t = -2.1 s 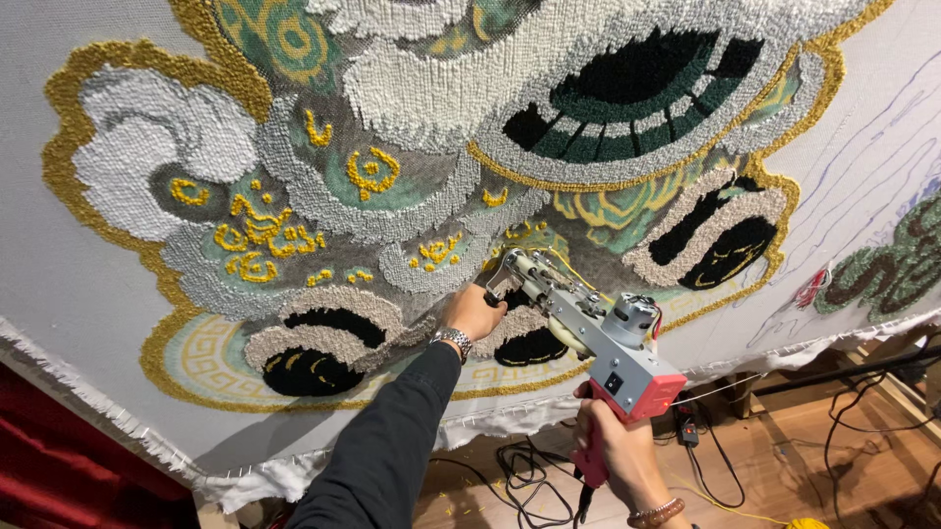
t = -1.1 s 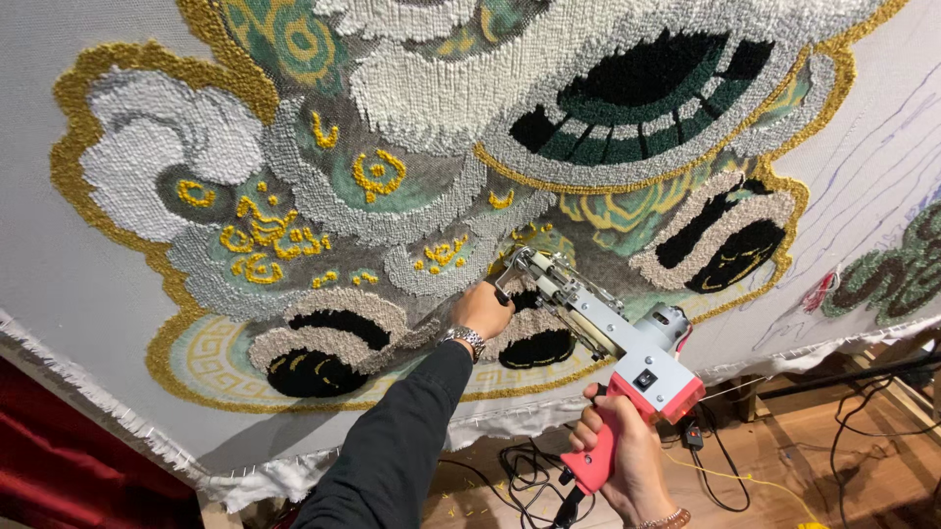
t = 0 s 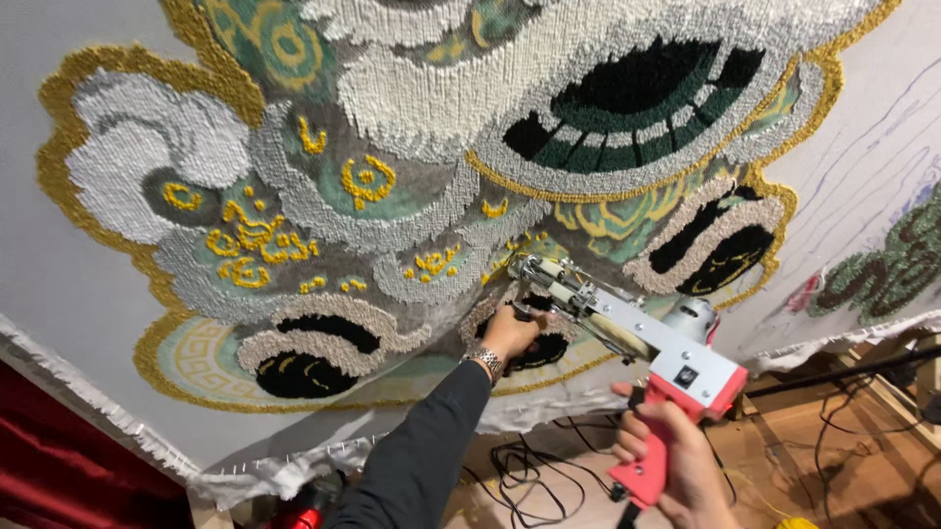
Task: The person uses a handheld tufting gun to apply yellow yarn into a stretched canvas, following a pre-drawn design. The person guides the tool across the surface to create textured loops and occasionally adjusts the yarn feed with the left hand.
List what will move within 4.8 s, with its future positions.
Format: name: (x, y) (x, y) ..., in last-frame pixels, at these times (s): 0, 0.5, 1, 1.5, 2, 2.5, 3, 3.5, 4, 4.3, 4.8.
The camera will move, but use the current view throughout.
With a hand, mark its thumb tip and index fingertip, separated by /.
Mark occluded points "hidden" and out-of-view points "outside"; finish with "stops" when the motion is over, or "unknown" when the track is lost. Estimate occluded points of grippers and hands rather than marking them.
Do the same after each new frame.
pink and silver tufting gun: (650, 338) (761, 349) (826, 294) (623, 263) (586, 370) (541, 401) (572, 328) (658, 350) (713, 356) (716, 350) (697, 345)
yellow yarn strand: (743, 478) (645, 394) (674, 377) (741, 426) (757, 319) (666, 240) (550, 470) (499, 307) (557, 438) (560, 435) (545, 439)
left hand: (550, 318)/(543, 321) (627, 340)/(631, 345) (661, 322)/(675, 323) (503, 301)/(506, 312) (483, 386)/(481, 395) (444, 418)/(439, 422) (468, 383)/(472, 379) (536, 388)/(534, 399) (578, 364)/(566, 383) (588, 343)/(568, 372) (580, 339)/(561, 366)
right hand: (646, 408)/(616, 390) (793, 438)/(742, 414) (698, 401)/(679, 384) (857, 347)/(889, 358) (717, 193)/(725, 186) (810, 70)/(810, 53) (734, 256)/(698, 282) (721, 377)/(697, 390) (746, 404)/(716, 408) (729, 402)/(733, 413) (711, 393)/(721, 406)

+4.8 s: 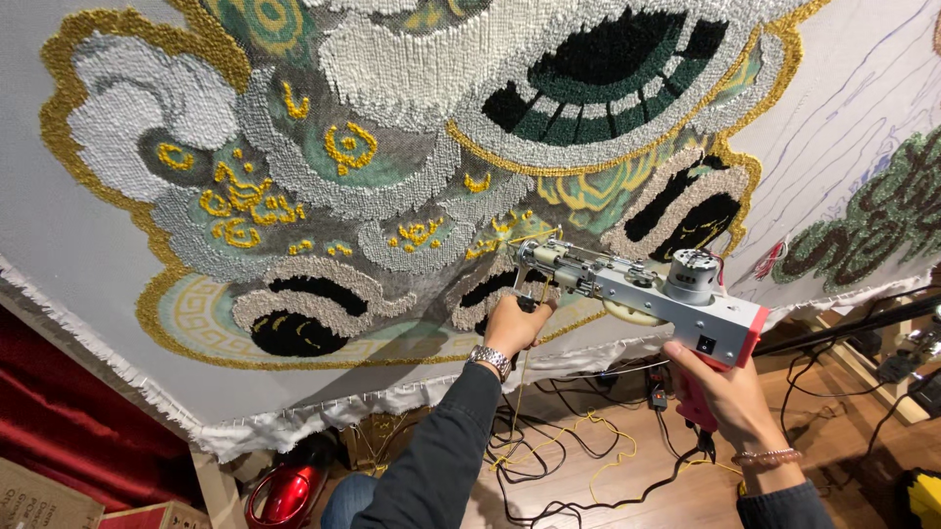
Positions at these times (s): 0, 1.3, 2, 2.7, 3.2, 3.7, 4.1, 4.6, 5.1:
pink and silver tufting gun: (662, 304) (596, 288) (587, 286) (585, 286) (585, 286) (569, 296) (575, 294) (572, 283) (567, 280)
yellow yarn strand: (519, 394) (506, 350) (523, 330) (478, 370) (462, 363) (472, 348) (510, 321) (495, 325) (498, 327)
left hand: (555, 303)/(537, 329) (514, 271)/(497, 291) (517, 266)/(500, 285) (504, 270)/(489, 284) (495, 271)/(478, 284) (497, 267)/(479, 282) (495, 265)/(476, 280) (485, 261)/(468, 272) (478, 264)/(464, 275)
right hand: (671, 346)/(680, 359) (617, 328)/(626, 307) (621, 332)/(630, 302) (609, 332)/(620, 305) (588, 336)/(593, 313) (597, 347)/(610, 309) (601, 344)/(610, 309) (595, 329)/(613, 315) (572, 329)/(587, 316)

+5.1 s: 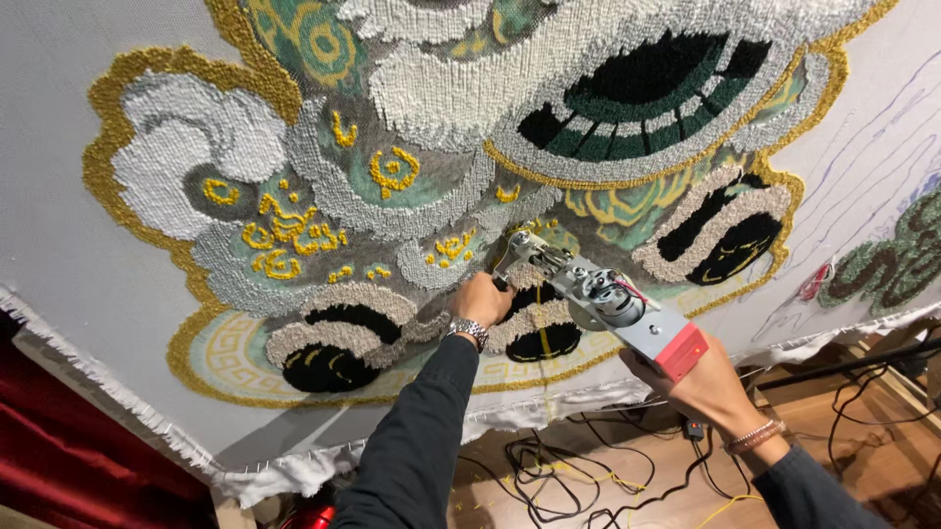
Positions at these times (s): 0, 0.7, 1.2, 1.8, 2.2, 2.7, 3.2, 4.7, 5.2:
pink and silver tufting gun: (612, 304) (612, 314) (662, 313) (720, 344) (698, 358) (681, 362) (675, 363) (682, 373) (676, 386)
yellow yarn strand: (543, 353) (541, 354) (553, 371) (582, 393) (576, 400) (563, 402) (561, 403) (562, 411) (568, 408)
left hand: (514, 289)/(499, 300) (518, 289)/(502, 301) (566, 301)/(555, 290) (609, 322)/(607, 324) (586, 338)/(585, 345) (567, 360)/(563, 361) (566, 355)/(565, 359) (571, 356)/(568, 359) (569, 348)/(568, 348)
right hand: (627, 355)/(640, 342) (617, 364)/(630, 333) (674, 368)/(677, 382) (748, 398)/(709, 399) (725, 413)/(689, 415) (707, 418)/(676, 421) (700, 421)/(668, 423) (705, 430)/(669, 430) (717, 442)/(690, 420)

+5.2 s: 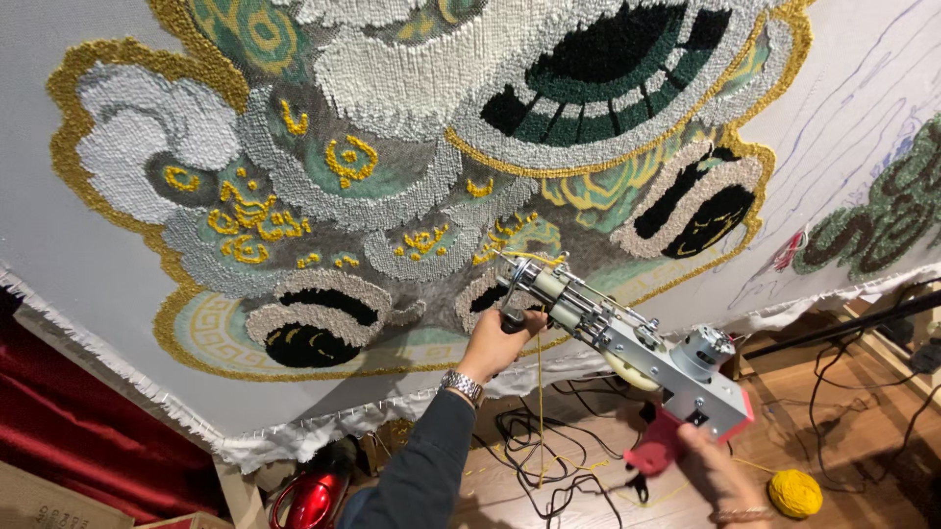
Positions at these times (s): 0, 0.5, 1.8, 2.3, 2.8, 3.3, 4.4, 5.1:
pink and silver tufting gun: (647, 360) (631, 356) (620, 361) (620, 360) (612, 305) (611, 280) (653, 321) (663, 334)
yellow yarn strand: (540, 382) (518, 376) (573, 263) (577, 267) (519, 362) (513, 386) (555, 372) (560, 376)
left hand: (539, 323)/(539, 323) (525, 319)/(508, 321) (518, 323)/(502, 314) (518, 324)/(502, 316) (506, 314)/(491, 317) (506, 313)/(492, 313) (538, 323)/(526, 339) (545, 332)/(533, 345)
right hand: (686, 415)/(664, 393) (653, 263)/(616, 266) (604, 275)/(599, 274) (608, 284)/(599, 280) (709, 248)/(662, 278) (676, 323)/(646, 324) (672, 360)/(676, 366) (681, 374)/(683, 378)

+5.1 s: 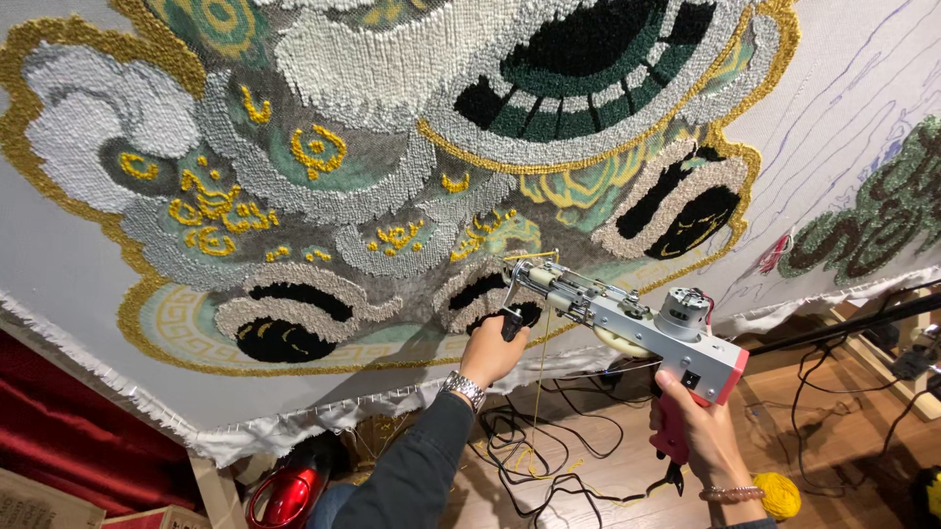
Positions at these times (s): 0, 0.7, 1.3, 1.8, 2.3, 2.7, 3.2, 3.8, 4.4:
pink and silver tufting gun: (644, 334) (636, 329) (628, 324) (591, 303) (566, 299) (563, 301) (554, 298) (553, 295) (561, 298)
yellow yarn strand: (540, 375) (527, 376) (527, 374) (522, 360) (508, 351) (507, 356) (490, 358) (484, 365) (492, 343)
left hand: (526, 329)/(514, 342) (519, 325)/(508, 338) (513, 319)/(500, 332) (495, 293)/(481, 303) (478, 287)/(468, 285) (473, 286)/(465, 282) (467, 281)/(457, 276) stops
right hand: (661, 375)/(663, 379) (652, 371)/(655, 371) (640, 365)/(648, 366) (591, 347)/(602, 348) (570, 354)/(586, 344) (567, 354)/(592, 355) (559, 349)/(584, 350) (558, 348)/(573, 335) (550, 347)/(565, 330)

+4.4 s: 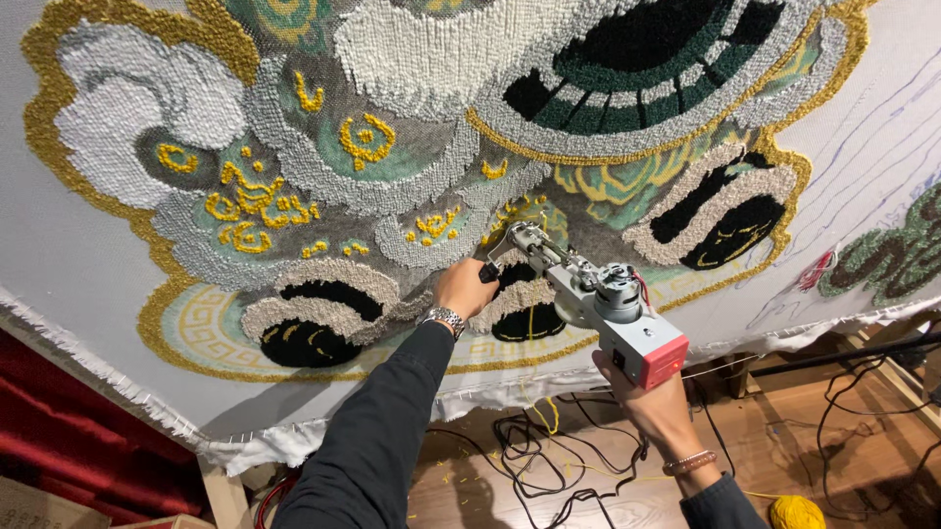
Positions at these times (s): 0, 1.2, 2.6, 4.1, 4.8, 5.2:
pink and silver tufting gun: (603, 309) (706, 328) (663, 309) (608, 298) (656, 302) (694, 321)
yellow yarn strand: (529, 353) (586, 380) (567, 380) (539, 346) (571, 357) (568, 398)
left hand: (498, 283)/(490, 283) (597, 321)/(599, 327) (560, 313)/(561, 317) (526, 283)/(514, 298) (561, 300)/(558, 289) (588, 312)/(578, 297)
right hand: (598, 359)/(611, 342) (739, 383)/(697, 387) (679, 352)/(675, 362) (630, 355)/(633, 331) (678, 352)/(679, 360) (729, 373)/(712, 382)

